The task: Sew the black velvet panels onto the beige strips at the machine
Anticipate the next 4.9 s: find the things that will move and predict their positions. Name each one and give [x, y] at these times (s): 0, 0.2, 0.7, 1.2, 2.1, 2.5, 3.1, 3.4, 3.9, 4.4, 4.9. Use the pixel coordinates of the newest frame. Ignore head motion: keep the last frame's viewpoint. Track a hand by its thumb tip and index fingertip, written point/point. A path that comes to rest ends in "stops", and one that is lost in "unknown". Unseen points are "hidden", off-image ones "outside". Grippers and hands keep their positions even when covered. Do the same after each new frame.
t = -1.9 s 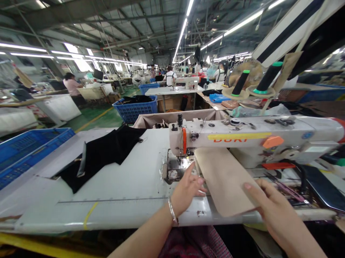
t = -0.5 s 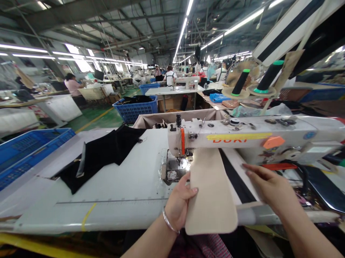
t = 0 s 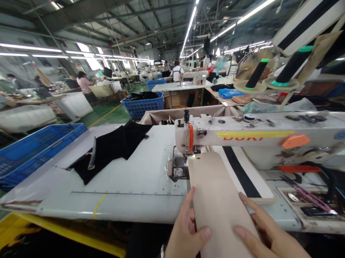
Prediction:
beige rounded strip: [217, 204] [201, 214] [194, 206] [192, 201] [188, 192] [192, 199] [192, 206] [191, 206] [192, 207] [199, 209] [202, 213]
black velvet zippered panel: [110, 147] [110, 147] [110, 147] [110, 147] [110, 142] [151, 185] [149, 214] [150, 213] [145, 216] [165, 202] [171, 203]
left hand: [208, 230]/[192, 189] [189, 208]/[190, 193] [188, 183]/[194, 174] [187, 178]/[191, 169] [120, 148]/[122, 146] [160, 167]/[159, 160] [165, 167]/[163, 162] [170, 178]/[165, 177] [152, 182]/[149, 183] [175, 162]/[174, 163] [182, 162]/[181, 162]
right hand: [246, 223]/[245, 194] [224, 231]/[223, 201] [212, 227]/[215, 201] [212, 216]/[212, 193] [190, 184]/[188, 172] [191, 182]/[187, 171] [192, 180]/[187, 170] [192, 180]/[187, 170] [191, 179]/[187, 170] [192, 179]/[187, 170] [190, 180]/[187, 166]

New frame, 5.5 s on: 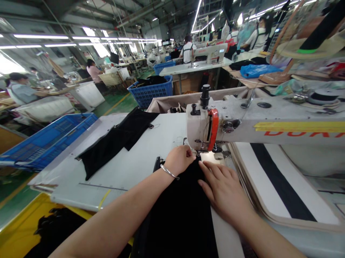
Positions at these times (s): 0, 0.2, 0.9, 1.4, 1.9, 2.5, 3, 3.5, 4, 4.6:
beige rounded strip: [221, 226] [222, 228] [220, 227] [215, 198] [215, 198] [214, 185] [211, 170] [211, 163] [209, 157] [209, 155]
black velvet zippered panel: [181, 208] [181, 208] [179, 210] [177, 196] [177, 193] [178, 178] [177, 165] [177, 148] [177, 137] [177, 132]
left hand: [195, 157]/[191, 158] [194, 155]/[192, 157] [195, 163]/[200, 159] outside/[207, 251] [193, 227]/[207, 215] [198, 213]/[207, 197] [195, 210]/[204, 206] [194, 183]/[201, 182] [194, 162]/[199, 162] [193, 156]/[198, 158]
right hand: [203, 180]/[201, 162] [203, 180]/[201, 162] [203, 181]/[201, 165] [218, 241]/[208, 217] [228, 248]/[208, 223] [221, 233]/[207, 211] [216, 220]/[204, 199] [210, 202]/[203, 185] [203, 182]/[202, 166] [201, 177]/[202, 162]

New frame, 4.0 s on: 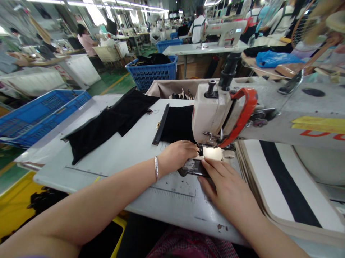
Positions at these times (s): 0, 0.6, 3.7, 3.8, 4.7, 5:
beige strip with black-and-white striped face: [286, 183] [286, 183] [203, 202] [203, 202] [209, 206] [214, 214]
black velvet zippered panel: [93, 135] [93, 135] [93, 135] [93, 135] [166, 203] [173, 204]
left hand: [195, 156]/[199, 157] [194, 149]/[199, 152] [181, 156]/[187, 147] [155, 135]/[159, 129] [163, 154]/[165, 142] [176, 151]/[177, 147]

